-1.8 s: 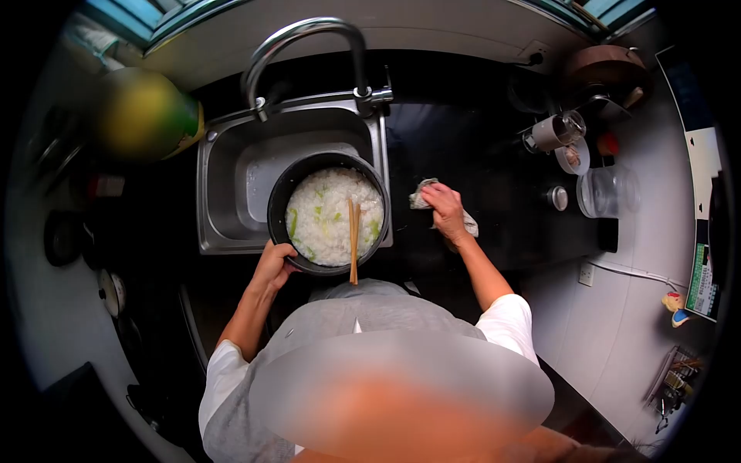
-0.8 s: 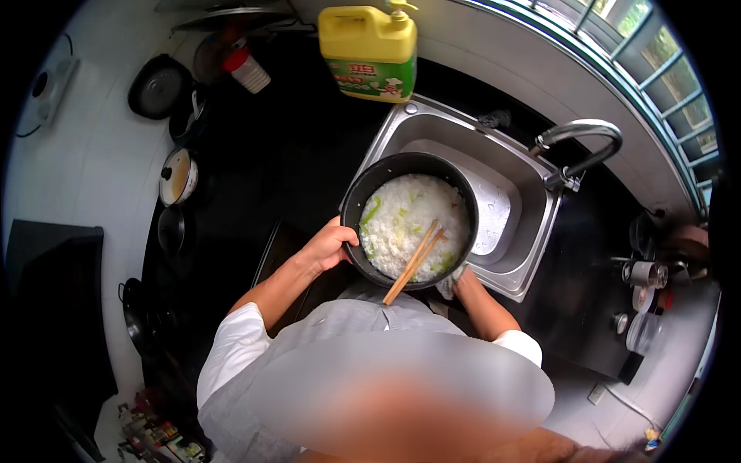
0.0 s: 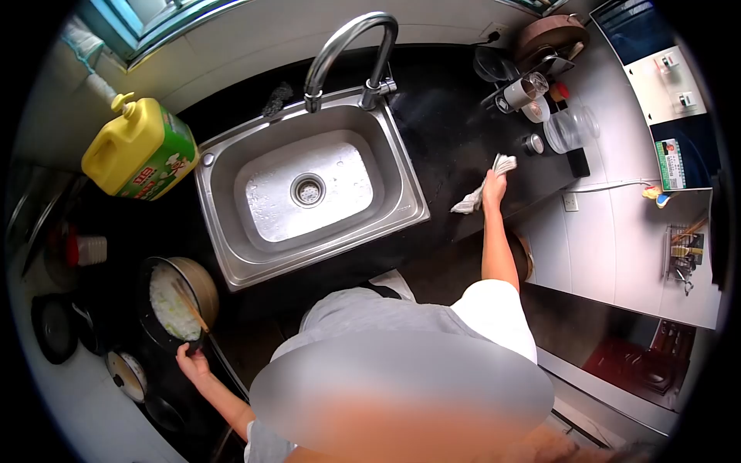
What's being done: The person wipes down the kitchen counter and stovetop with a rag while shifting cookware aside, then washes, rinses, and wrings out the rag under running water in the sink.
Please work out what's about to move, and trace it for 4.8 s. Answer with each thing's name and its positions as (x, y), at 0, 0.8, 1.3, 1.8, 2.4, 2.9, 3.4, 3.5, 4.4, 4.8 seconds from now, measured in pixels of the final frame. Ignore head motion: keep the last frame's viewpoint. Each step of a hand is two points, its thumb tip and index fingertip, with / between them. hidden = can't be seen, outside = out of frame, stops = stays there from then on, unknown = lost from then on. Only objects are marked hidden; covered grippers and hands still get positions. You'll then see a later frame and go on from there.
gray dish rag: (484, 185) (513, 176) (356, 197) (469, 187) (381, 153) (349, 233) (229, 262) (223, 259) (258, 215) (313, 204)
left hand: (186, 344)/(183, 342) (231, 374)/(233, 374) (236, 343)/(230, 341) (249, 328)/(244, 322) (266, 331)/(264, 322) (281, 326)/(278, 318) (303, 341)/(299, 335) (306, 340)/(303, 335) (273, 296)/(270, 285) (310, 195)/(312, 191)
right hand: (490, 171)/(495, 164) (527, 166)/(524, 153) (358, 181)/(350, 172) (475, 205)/(467, 194) (397, 156)/(385, 150) (355, 238)/(352, 229) (229, 265)/(211, 266) (227, 254)/(207, 250) (260, 215)/(265, 219) (328, 187)/(324, 189)

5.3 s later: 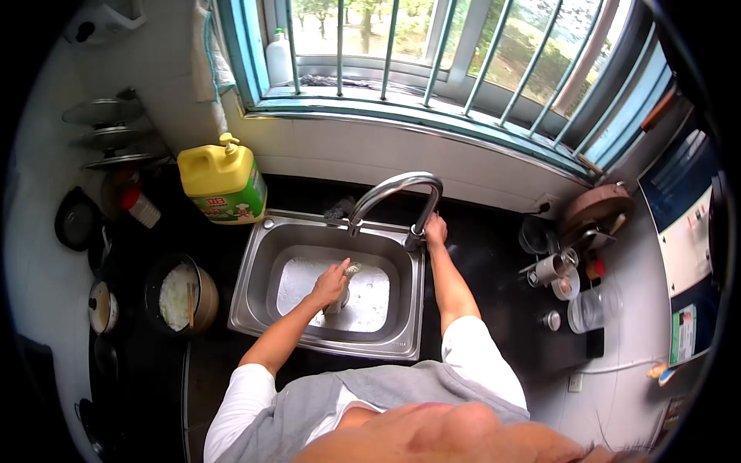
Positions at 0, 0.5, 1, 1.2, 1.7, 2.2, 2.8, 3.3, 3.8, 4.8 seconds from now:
gray dish rag: (343, 284) (347, 268) (347, 275) (349, 274) (344, 273) (331, 292) (339, 275) (334, 286) (339, 278) (346, 276)
left hand: (342, 276)/(347, 265) (343, 256)/(346, 248) (355, 258)/(358, 252) (356, 261)/(359, 254) (335, 259)/(339, 259) (328, 257)/(335, 262) (323, 249)/(329, 254) (335, 266)/(344, 269) (315, 261)/(328, 267) (340, 254)/(350, 258)
right hand: (432, 213)/(427, 220) (438, 214)/(431, 223) (439, 214)/(431, 223) (443, 218)/(443, 217) (350, 272)/(348, 261) (322, 253)/(325, 253) (357, 266)/(353, 262) (326, 251)/(328, 253) (333, 259)/(336, 255) (358, 257)/(353, 262)

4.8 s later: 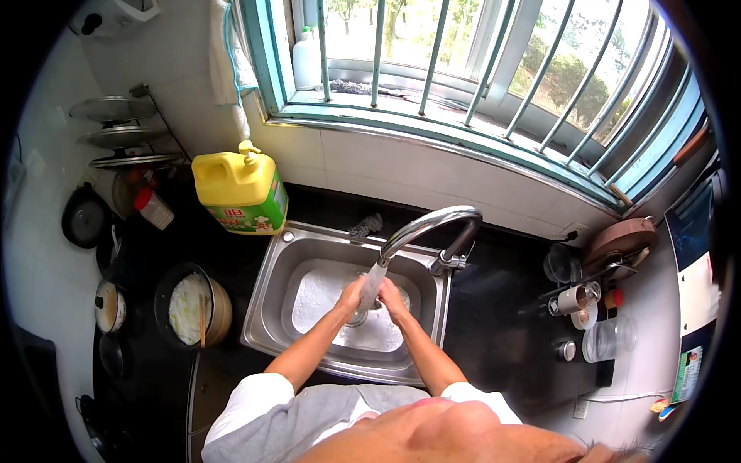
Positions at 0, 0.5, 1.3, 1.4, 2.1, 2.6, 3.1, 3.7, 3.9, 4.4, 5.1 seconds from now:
gray dish rag: (368, 300) (376, 301) (385, 302) (375, 308) (350, 301) (356, 310) (361, 307) (351, 311) (363, 304) (370, 300) (355, 308)
left hand: (364, 277)/(375, 281) (348, 281)/(355, 287) (363, 284)/(366, 283) (361, 279)/(364, 276) (335, 274)/(359, 279) (356, 280)/(372, 283) (363, 289)/(368, 291) (350, 288)/(357, 291) (357, 286)/(368, 288) (376, 299)/(369, 279) (362, 312)/(360, 307)
right hand: (383, 280)/(376, 284) (341, 291)/(346, 292) (395, 280)/(382, 283) (379, 309)/(374, 294) (340, 294)/(348, 282) (352, 289)/(353, 287) (359, 272)/(358, 273) (351, 295)/(346, 297) (368, 280)/(364, 279) (369, 279)/(370, 274) (425, 273)/(435, 264)

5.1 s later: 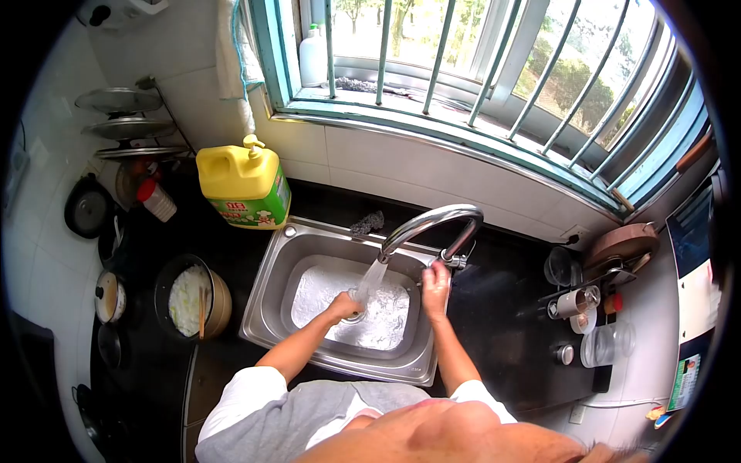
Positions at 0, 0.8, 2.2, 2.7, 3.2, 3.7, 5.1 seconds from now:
gray dish rag: (354, 304) (376, 310) (343, 309) (347, 301) (353, 303) (334, 297) (357, 301)
left hand: (361, 309)/(359, 304) (380, 310)/(387, 313) (330, 303)/(345, 309) (364, 312)/(356, 315) (365, 307)/(360, 300) (331, 294)/(346, 306) (368, 310)/(360, 301)
right hand: (426, 272)/(435, 263) (377, 296)/(371, 280) (365, 267)/(339, 253) (331, 281)/(335, 282) (346, 280)/(349, 285) (354, 276)/(328, 264) (354, 284)/(357, 281)

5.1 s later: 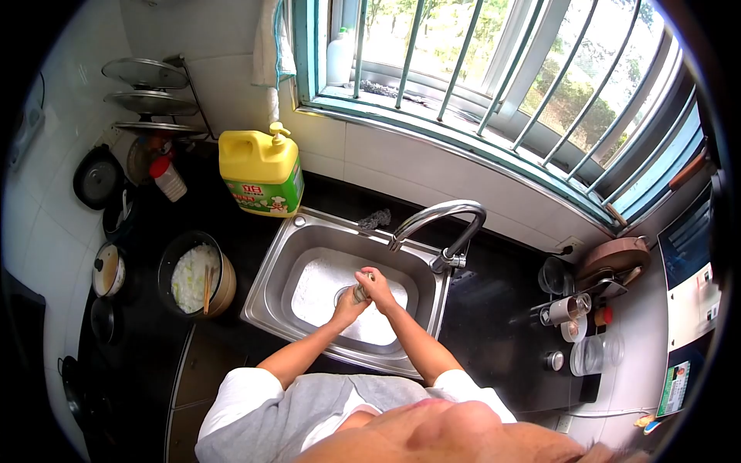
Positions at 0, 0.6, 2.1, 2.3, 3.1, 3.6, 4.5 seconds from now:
gray dish rag: (361, 291) (364, 292) (376, 323) (371, 325) (373, 297) (360, 301) (385, 341)
left hand: (371, 299)/(364, 291) (333, 279)/(345, 270) (355, 332)/(370, 318) (348, 313)/(367, 306) (324, 297)/(325, 273) (308, 294)/(315, 280) (350, 293)/(358, 291)
right hand: (360, 273)/(362, 272) (387, 292)/(380, 286) (417, 284)/(389, 281) (385, 299)/(368, 294) (403, 288)/(386, 285) (413, 308)/(411, 285) (435, 363)/(436, 354)

